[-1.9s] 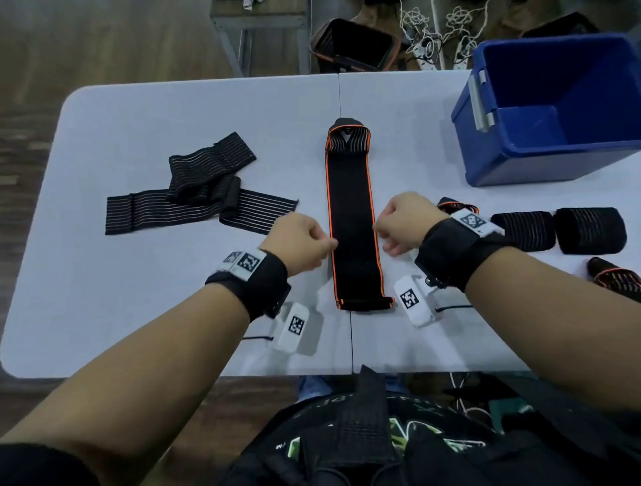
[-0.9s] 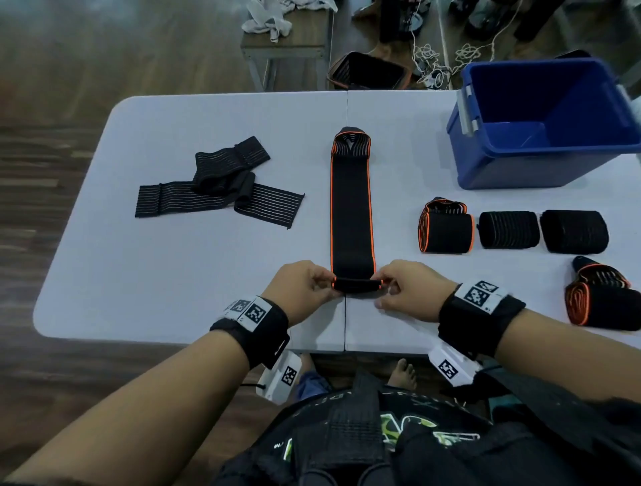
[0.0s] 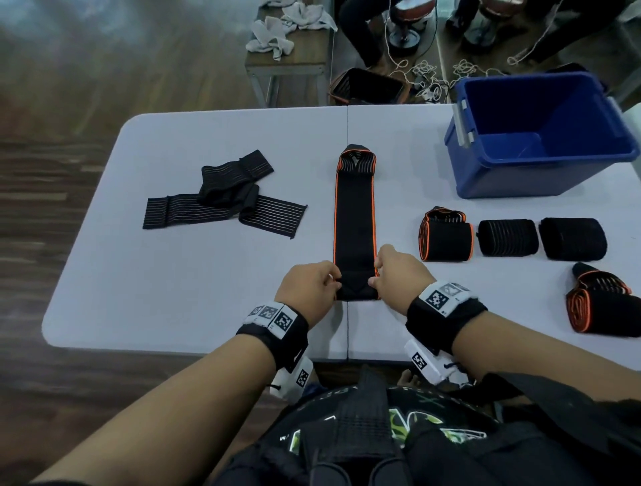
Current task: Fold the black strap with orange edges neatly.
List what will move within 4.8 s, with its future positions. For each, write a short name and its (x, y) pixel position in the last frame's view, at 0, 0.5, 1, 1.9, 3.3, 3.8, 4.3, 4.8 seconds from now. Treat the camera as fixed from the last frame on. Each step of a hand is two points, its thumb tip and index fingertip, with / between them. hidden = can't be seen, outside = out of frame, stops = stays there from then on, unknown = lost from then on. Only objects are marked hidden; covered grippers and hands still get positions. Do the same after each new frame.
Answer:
black strap with orange edges: (356, 225) (358, 227) (357, 225) (358, 235) (356, 236) (357, 237) (364, 247) (362, 232)
left hand: (335, 280)/(339, 278) (351, 297)/(341, 285) (340, 292)/(344, 277) (342, 276)/(339, 271) (344, 267)/(336, 282) (344, 272)/(340, 254) (349, 301)/(342, 254) (346, 246)/(340, 261)
right hand: (371, 276)/(380, 270) (369, 297)/(371, 283) (371, 293)/(369, 280) (376, 274)/(389, 282) (371, 253)/(391, 283) (375, 262)/(379, 251) (372, 297)/(376, 259) (382, 243)/(386, 268)

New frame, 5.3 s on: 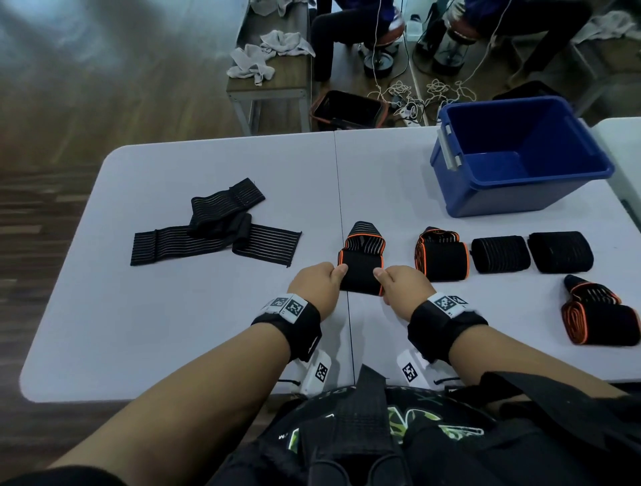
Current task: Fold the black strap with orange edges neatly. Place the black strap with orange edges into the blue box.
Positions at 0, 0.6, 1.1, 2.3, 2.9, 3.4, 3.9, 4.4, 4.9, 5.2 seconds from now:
black strap with orange edges: (362, 264) (364, 283) (387, 300) (528, 300) (534, 305) stops
black strap with thin white stripes: (219, 224) (219, 224) (219, 224) (219, 224) (219, 224) (222, 245) (220, 255) stops
left hand: (342, 263)/(333, 284) (348, 297)/(337, 271) (388, 322)/(374, 292) (439, 264)/(443, 248) (311, 227)/(307, 225) (296, 288)/(280, 275) (280, 275)/(286, 275) (206, 234)/(212, 232) (158, 250)/(166, 237) (189, 230)/(189, 223)
right hand: (377, 266)/(386, 292) (377, 293)/(384, 277) (383, 335)/(401, 290) (509, 321)/(549, 308) (446, 257)/(452, 242) (334, 278)/(334, 266) (306, 272)/(301, 260) (291, 252)/(295, 261) (284, 248)/(309, 268) (277, 242)/(292, 260)

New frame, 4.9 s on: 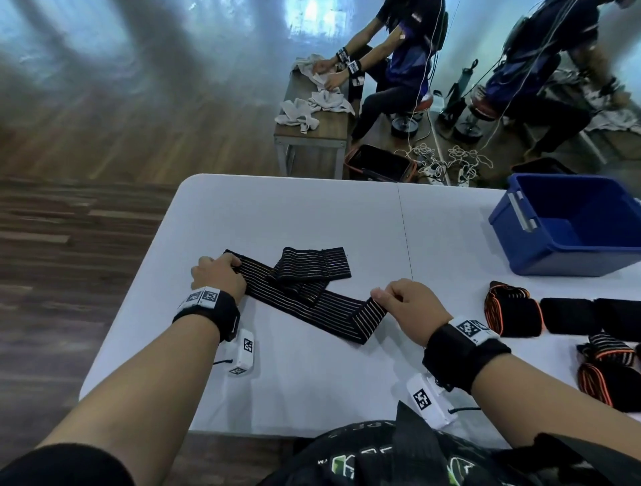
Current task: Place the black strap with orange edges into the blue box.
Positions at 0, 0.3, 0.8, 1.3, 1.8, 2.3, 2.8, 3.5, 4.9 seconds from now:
black strap with thin white stripes: (301, 284) (302, 286) (329, 312) (327, 294) (382, 244) (484, 208) (502, 228) (544, 251) (384, 309)
left hand: (233, 276)/(239, 264) (271, 259)/(269, 253) (342, 282)/(331, 259) (318, 240)/(332, 241) (366, 165)/(375, 139) (460, 128)/(509, 65) (517, 87)/(547, 80) (600, 122)/(621, 91) (362, 218)/(364, 202)
right hand: (375, 288)/(396, 310) (371, 281)/(382, 300) (382, 298)/(386, 315) (413, 279)/(404, 272) (457, 167)/(450, 144) (541, 81)/(566, 66) (564, 95)/(590, 83) (571, 151)/(624, 101) (421, 408)/(411, 385)

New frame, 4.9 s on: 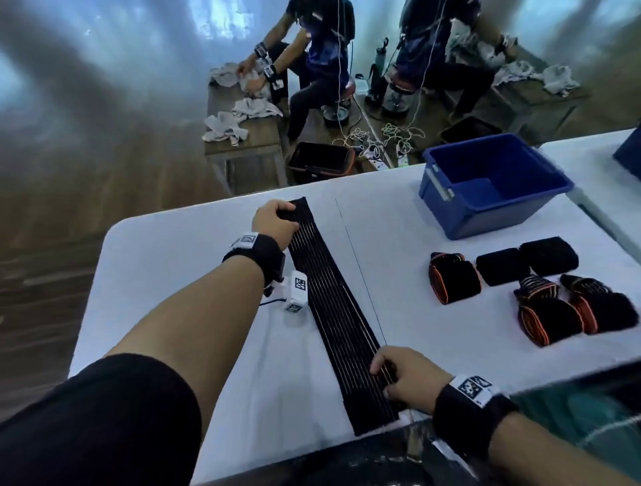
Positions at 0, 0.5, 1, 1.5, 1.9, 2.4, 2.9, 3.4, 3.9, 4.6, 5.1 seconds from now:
black strap with thin white stripes: (337, 311) (325, 310) (323, 312) (324, 309) (329, 313) (332, 319) (332, 318) (332, 318) (329, 319) (325, 311) (324, 311)
left hand: (297, 226)/(294, 211) (288, 233)/(288, 224) (290, 278)/(282, 263) (313, 336)/(310, 326) (315, 350)/(315, 343) (364, 428)/(349, 390) (364, 426)/(351, 393) (329, 384)/(333, 371) (359, 422)/(344, 390) (341, 383)/(339, 388) (347, 404)/(342, 384)
right hand: (390, 394)/(375, 376) (386, 392)/(381, 374) (381, 359)/(380, 362) (358, 340)/(353, 334) (370, 343)/(363, 335) (384, 388)/(371, 372) (385, 418)/(371, 379) (370, 365)/(387, 377) (362, 365)/(378, 371) (360, 381)/(367, 376) (359, 375)/(362, 363)

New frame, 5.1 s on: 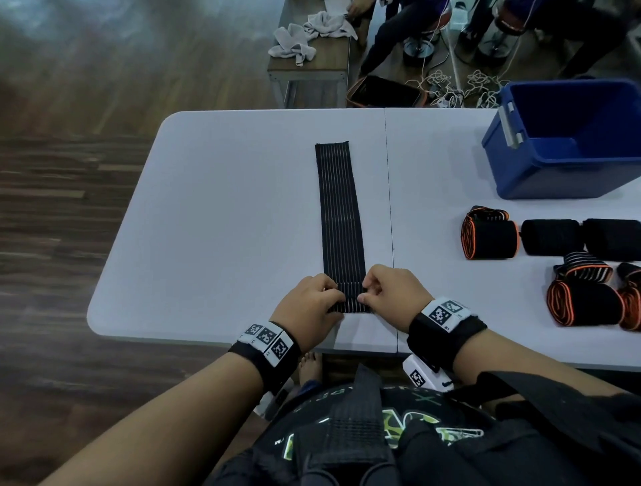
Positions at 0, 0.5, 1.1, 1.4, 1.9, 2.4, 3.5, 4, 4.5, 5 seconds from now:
black strap with thin white stripes: (340, 230) (339, 220) (339, 219) (339, 218) (338, 218) (337, 218) (337, 221) (337, 214) (334, 228) (336, 232)
left hand: (341, 319)/(341, 301) (333, 287)/(328, 271) (324, 273)/(322, 270) (328, 273)/(328, 258) (331, 282)/(329, 259) (327, 283)/(335, 264) (321, 249)/(322, 245) (323, 258)/(321, 241) (319, 251)/(313, 272) (320, 253)/(318, 244)
right hand: (358, 296)/(365, 287) (359, 283)/(360, 283) (357, 263)/(372, 277) (354, 269)/(359, 252) (358, 280)/(354, 253) (363, 281)/(359, 266) (354, 258)/(355, 244) (355, 257)/(351, 246) (356, 247)/(373, 265) (352, 256)/(358, 239)

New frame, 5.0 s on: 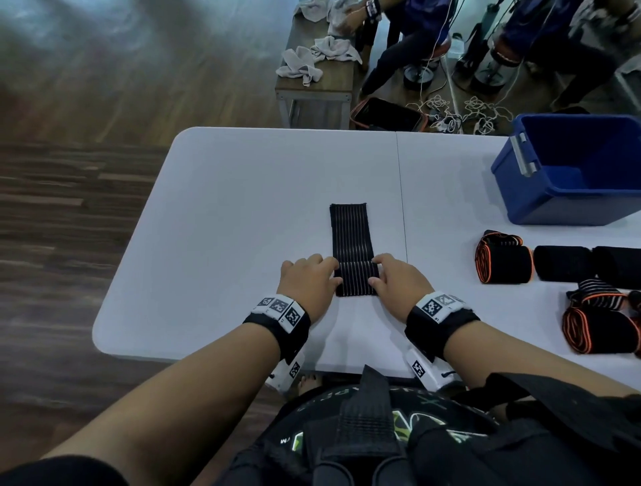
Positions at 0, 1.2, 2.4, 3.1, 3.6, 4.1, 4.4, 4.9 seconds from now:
black strap with thin white stripes: (353, 253) (357, 256) (361, 245) (388, 271) (504, 325) (512, 325) stops
left hand: (337, 273)/(334, 264) (333, 263)/(329, 278) (340, 243)/(335, 259) (371, 255)/(368, 253) (489, 330)/(487, 309) (484, 296)/(480, 288) (512, 254)/(504, 240) (545, 192)/(524, 176)
right hand: (369, 278)/(374, 260) (376, 262)/(391, 283) (367, 245)/(383, 258) (406, 270)/(408, 266) (526, 339)/(547, 333) (569, 352)/(578, 324) outside outside

